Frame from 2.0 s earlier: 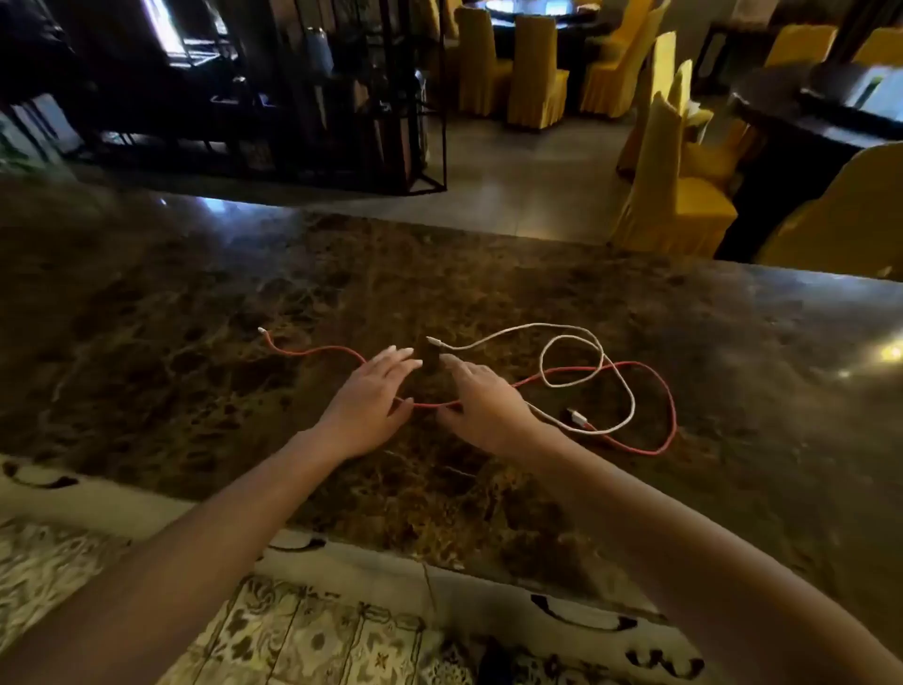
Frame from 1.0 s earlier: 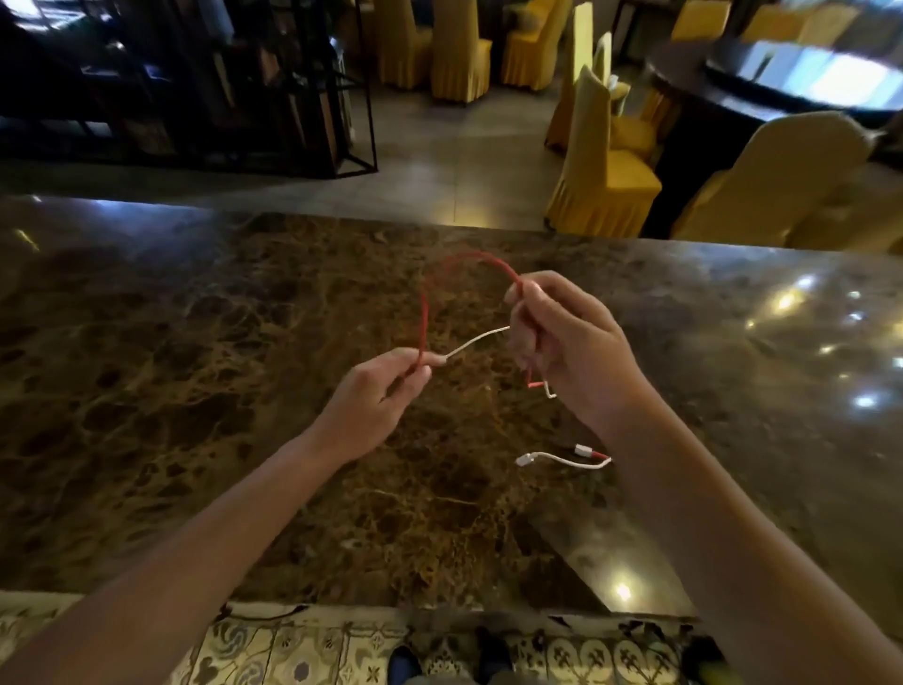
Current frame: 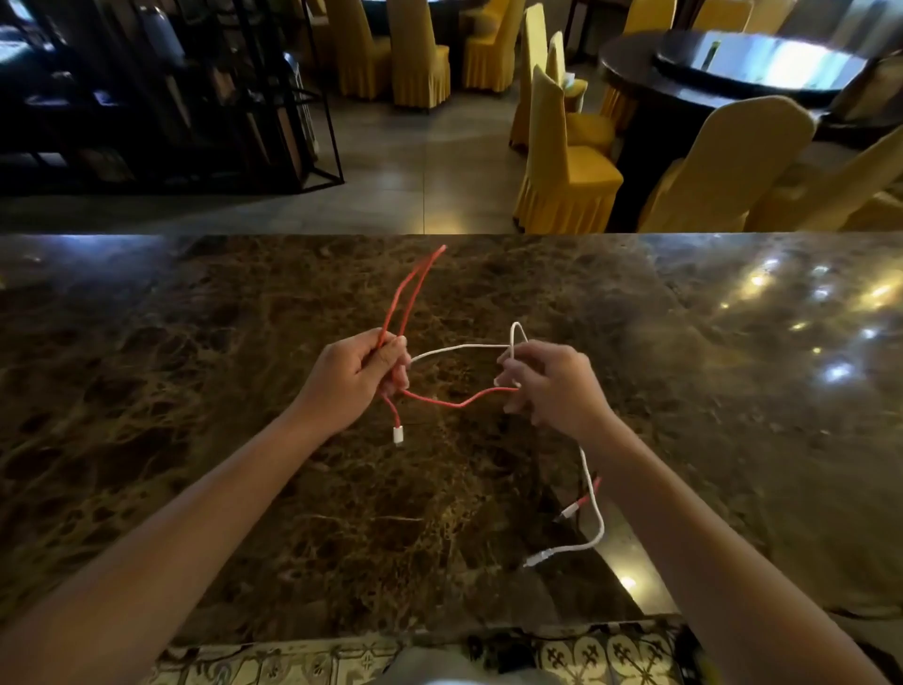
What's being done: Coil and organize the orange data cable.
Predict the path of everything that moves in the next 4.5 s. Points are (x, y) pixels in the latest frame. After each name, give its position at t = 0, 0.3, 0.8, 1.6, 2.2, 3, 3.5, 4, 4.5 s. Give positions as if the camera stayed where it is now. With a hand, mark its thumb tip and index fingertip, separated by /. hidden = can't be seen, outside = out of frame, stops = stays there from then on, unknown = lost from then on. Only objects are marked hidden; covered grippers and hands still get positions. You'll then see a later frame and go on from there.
orange data cable: (440, 403) (431, 424) (434, 430) (574, 301) (521, 458) (523, 444) (552, 426) (518, 473) (521, 491)
white data cable: (514, 336) (575, 267) (546, 315) (559, 332) stops
left hand: (397, 340)/(406, 363) (387, 343)/(392, 371) (400, 353)/(408, 378) (433, 431)/(444, 434) (470, 406)/(481, 404) (464, 411)/(482, 441) (506, 427)/(540, 431) (446, 339)/(505, 353) (451, 357)/(481, 337)
right hand: (510, 361)/(501, 366) (582, 275)/(571, 274) (552, 382)/(555, 364) (614, 291)/(591, 313) (462, 389)/(475, 406) (538, 424)/(537, 438) (525, 352)/(520, 362) (484, 393)/(482, 422) (463, 417)/(464, 451)

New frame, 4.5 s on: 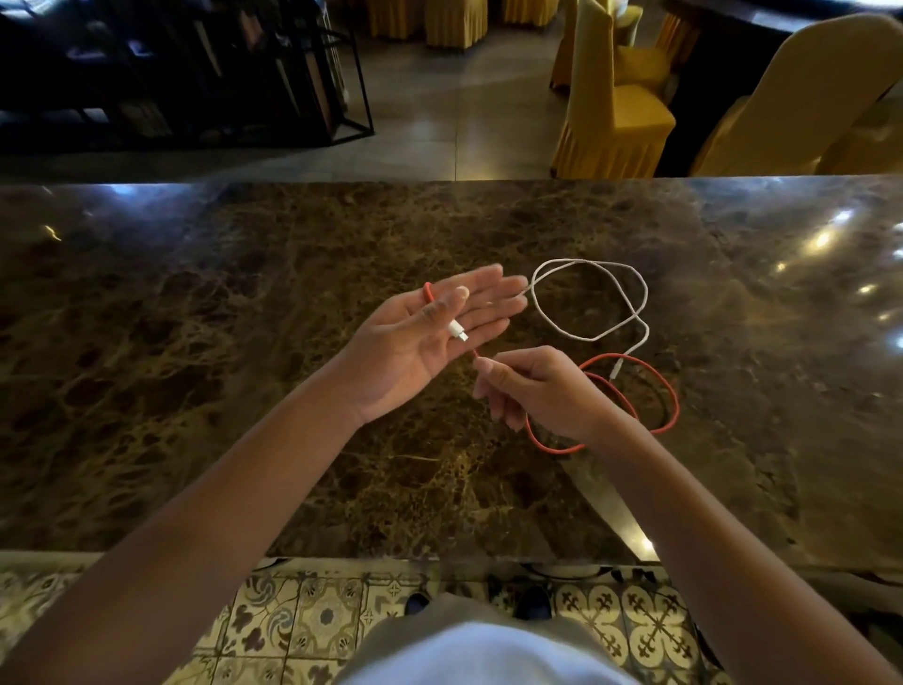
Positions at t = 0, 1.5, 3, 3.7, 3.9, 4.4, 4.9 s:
orange data cable: (533, 435) (518, 435) (397, 347) (394, 358) (399, 363) (412, 374) (426, 379)
left hand: (464, 296)/(498, 278) (426, 399)/(450, 369) (413, 355)/(423, 318) (424, 366)/(446, 339) (412, 360)/(445, 328) (425, 385)/(455, 358) (438, 392)/(459, 368)
right hand: (478, 360)/(478, 394) (418, 394)/(433, 401) (414, 388)/(420, 419) (416, 393)/(415, 408) (429, 400)/(441, 418) (431, 411)/(439, 415) (430, 465)/(443, 468)

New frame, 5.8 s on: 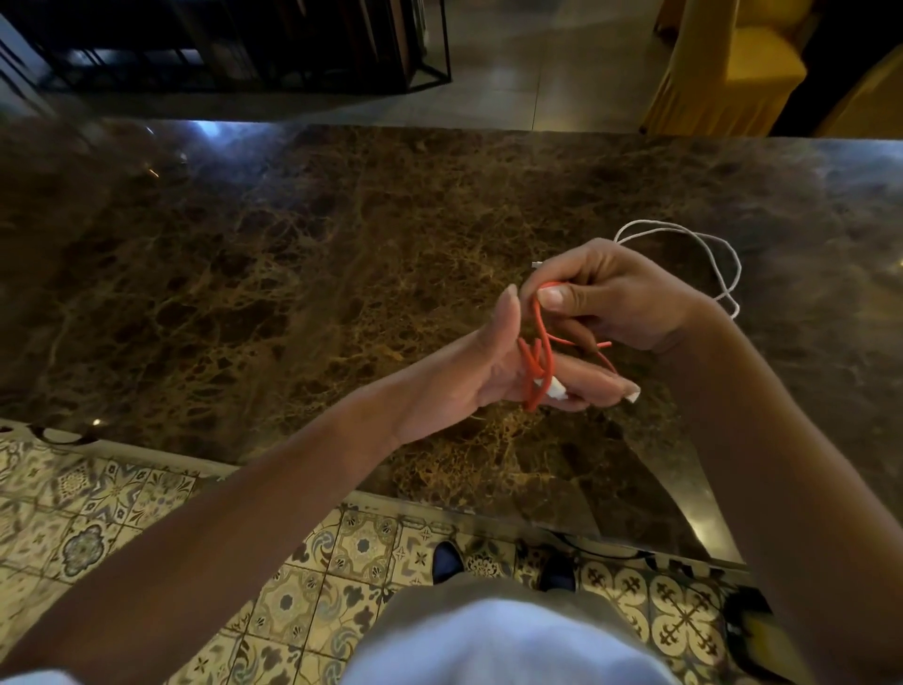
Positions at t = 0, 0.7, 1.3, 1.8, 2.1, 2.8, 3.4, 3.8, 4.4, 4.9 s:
orange data cable: (540, 356) (516, 349) (481, 283) (440, 264) (442, 291) (486, 340) (462, 321) (481, 354) (466, 364) (468, 332)
left hand: (538, 305)/(595, 367) (526, 397)/(559, 357) (517, 278)/(537, 234) (421, 176)/(463, 186) (428, 214)/(452, 205) (523, 350)/(520, 365) (452, 279)/(506, 294) (470, 301)/(512, 340) (513, 347)/(471, 395) (505, 367)/(531, 391)
right hand: (532, 299)/(509, 320) (531, 264)/(517, 278) (493, 307)/(474, 350) (467, 361)/(449, 395) (496, 301)/(499, 286) (479, 301)/(453, 303) (492, 325)/(478, 285) (526, 293)/(510, 281) (494, 317)/(473, 301) (537, 257)/(530, 257)

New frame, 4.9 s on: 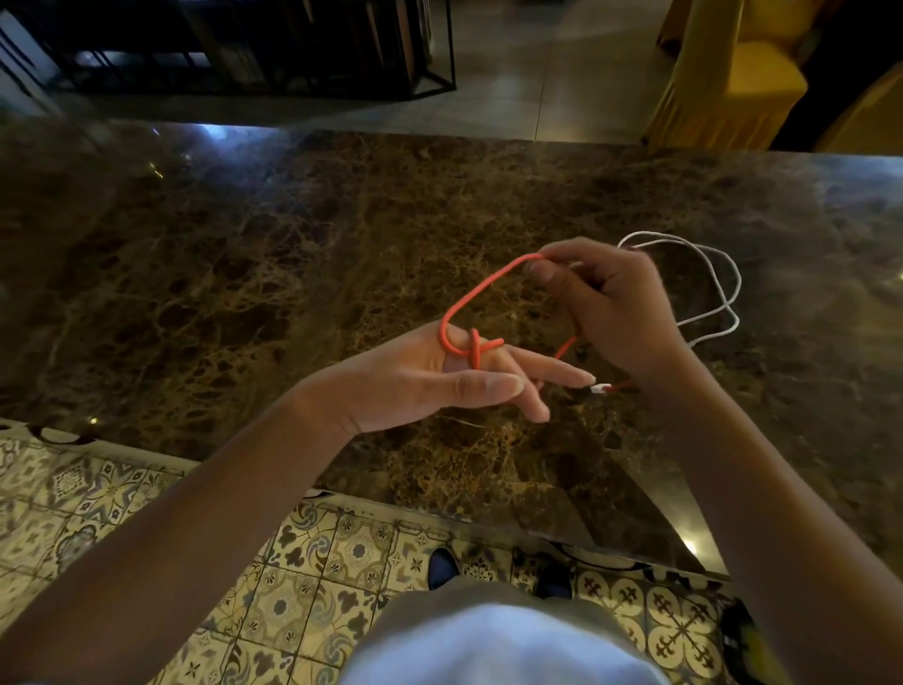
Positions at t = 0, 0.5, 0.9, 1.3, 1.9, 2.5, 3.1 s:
orange data cable: (468, 342) (477, 311) (459, 295) (472, 317) (438, 309) (437, 308) (500, 352)
left hand: (505, 377)/(531, 402) (485, 324)/(534, 327) (411, 217)/(464, 221) (451, 233)/(494, 203) (445, 289)/(434, 207) (458, 291)/(465, 235) (536, 381)/(554, 402)
right hand: (538, 268)/(531, 267) (559, 263)/(550, 267) (522, 342)/(519, 327) (495, 336)/(501, 331) (495, 348)/(515, 372) (505, 414)/(507, 433) (515, 258)/(519, 284)

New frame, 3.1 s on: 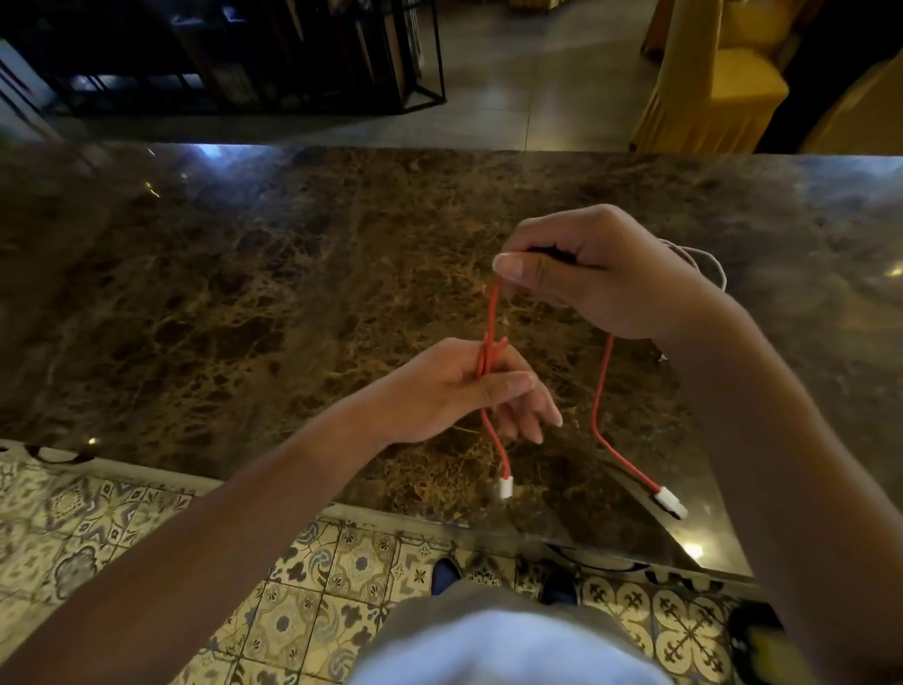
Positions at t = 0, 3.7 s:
orange data cable: (488, 356) (442, 281)
left hand: (524, 383)/(543, 403) (478, 254)/(506, 246)
right hand: (498, 264)/(504, 289) (507, 267)/(483, 243)

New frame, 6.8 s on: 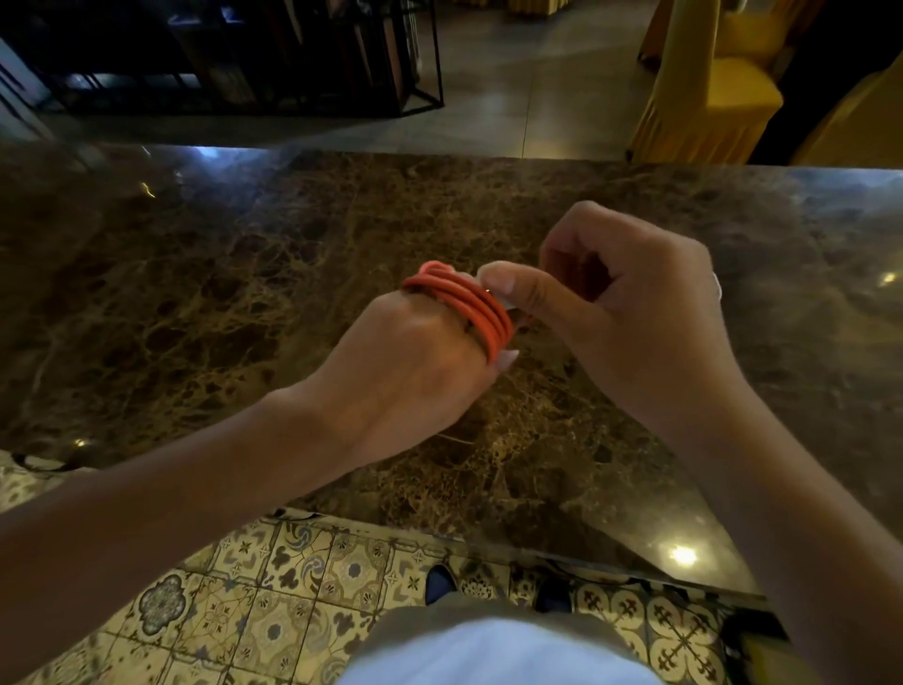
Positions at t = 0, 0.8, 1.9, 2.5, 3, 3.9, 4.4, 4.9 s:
orange data cable: (467, 302) (496, 328) (486, 332) (482, 320) (465, 287) (478, 298) (515, 390) (521, 425)
left hand: (500, 348)/(469, 323) (508, 413)/(482, 319) (544, 415)/(502, 396) (521, 378)/(487, 287) (528, 367)/(493, 294) (506, 358)/(471, 331) unknown
right hand: (495, 269)/(547, 279) (531, 308)/(539, 329) (508, 378)/(532, 381) (533, 317)/(524, 320) (502, 307)/(527, 270) (504, 349)/(524, 319) (475, 390)/(491, 377) (496, 361)/(513, 371)

